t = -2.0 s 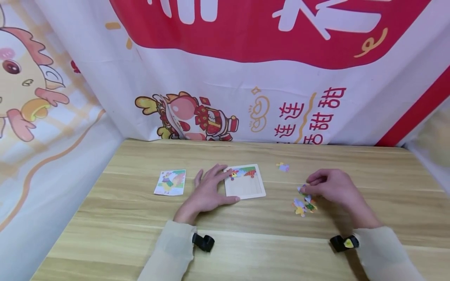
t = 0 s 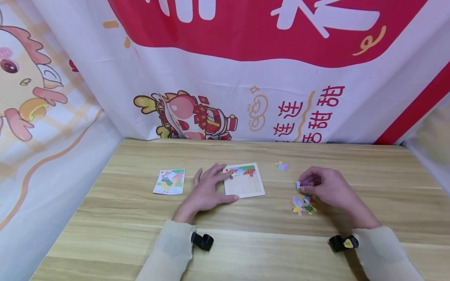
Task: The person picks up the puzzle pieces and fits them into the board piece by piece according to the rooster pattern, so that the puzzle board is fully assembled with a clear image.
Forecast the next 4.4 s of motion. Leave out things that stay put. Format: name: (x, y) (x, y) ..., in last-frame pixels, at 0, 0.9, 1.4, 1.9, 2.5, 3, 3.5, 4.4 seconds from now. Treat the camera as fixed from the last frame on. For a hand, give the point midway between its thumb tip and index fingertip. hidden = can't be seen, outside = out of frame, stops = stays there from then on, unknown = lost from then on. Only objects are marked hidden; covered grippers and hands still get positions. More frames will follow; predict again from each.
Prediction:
white, purple and yellow puzzle piece: (300, 187) (264, 187) (241, 182) (234, 181) stops
right hand: (295, 185) (264, 182) (242, 178) (234, 178) stops

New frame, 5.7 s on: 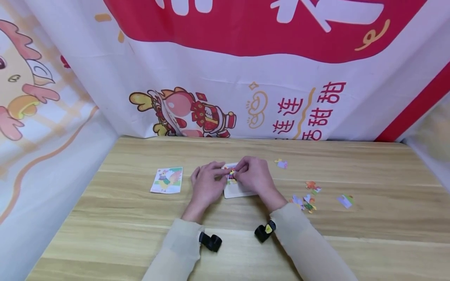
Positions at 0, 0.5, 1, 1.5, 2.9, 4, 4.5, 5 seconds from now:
right hand: (233, 173) (233, 173) (232, 171) (233, 170) (299, 197) (302, 197) stops

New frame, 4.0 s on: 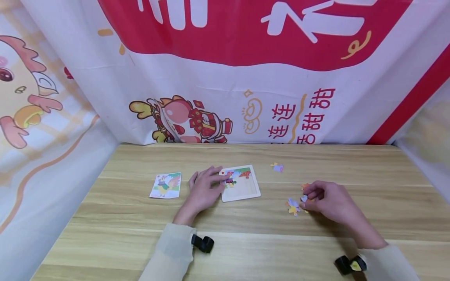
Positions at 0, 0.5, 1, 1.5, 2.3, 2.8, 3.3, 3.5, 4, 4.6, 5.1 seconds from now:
green and white puzzle piece: (305, 201) (306, 201) (306, 201) (305, 201) (303, 201) (289, 191) (265, 185) (258, 183) (242, 180) (237, 180) (235, 181)
right hand: (298, 200) (299, 200) (300, 200) (302, 201) (300, 198) (286, 187) (264, 179) (256, 178) (242, 177) (236, 177) (235, 177)

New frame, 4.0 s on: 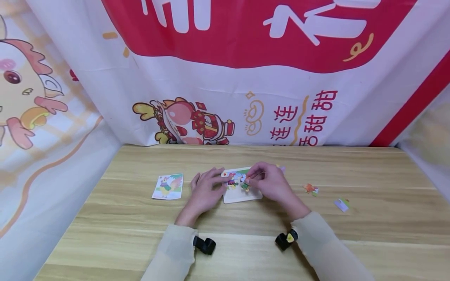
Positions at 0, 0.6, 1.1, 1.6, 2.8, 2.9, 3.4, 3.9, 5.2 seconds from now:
right hand: (244, 178) (238, 178) (237, 179) (238, 180) (238, 183) (238, 182) (239, 182) (242, 177) (298, 185)

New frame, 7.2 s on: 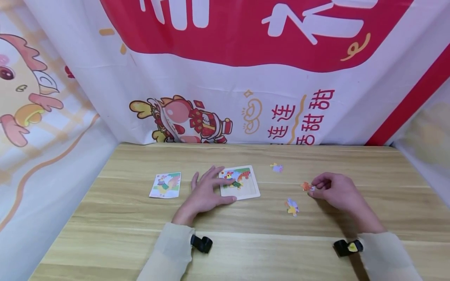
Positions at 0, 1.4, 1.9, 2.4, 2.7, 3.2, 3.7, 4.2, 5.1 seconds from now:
orange rooster-tail puzzle piece: (308, 187) (275, 180) (254, 180) (245, 178) stops
right hand: (307, 189) (274, 177) (255, 175) (248, 175) (246, 176) (245, 176) (245, 178) (247, 180) (249, 179)

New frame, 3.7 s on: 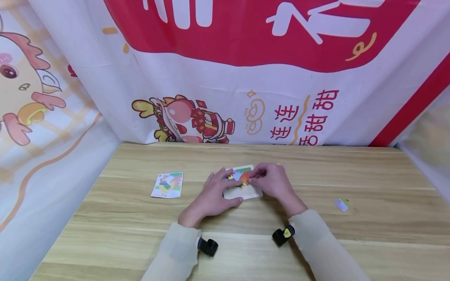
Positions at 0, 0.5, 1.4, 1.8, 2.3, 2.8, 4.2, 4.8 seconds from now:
right hand: (247, 178) (249, 180) (251, 179) (271, 186) (290, 203) (288, 195) (280, 171) (277, 170)

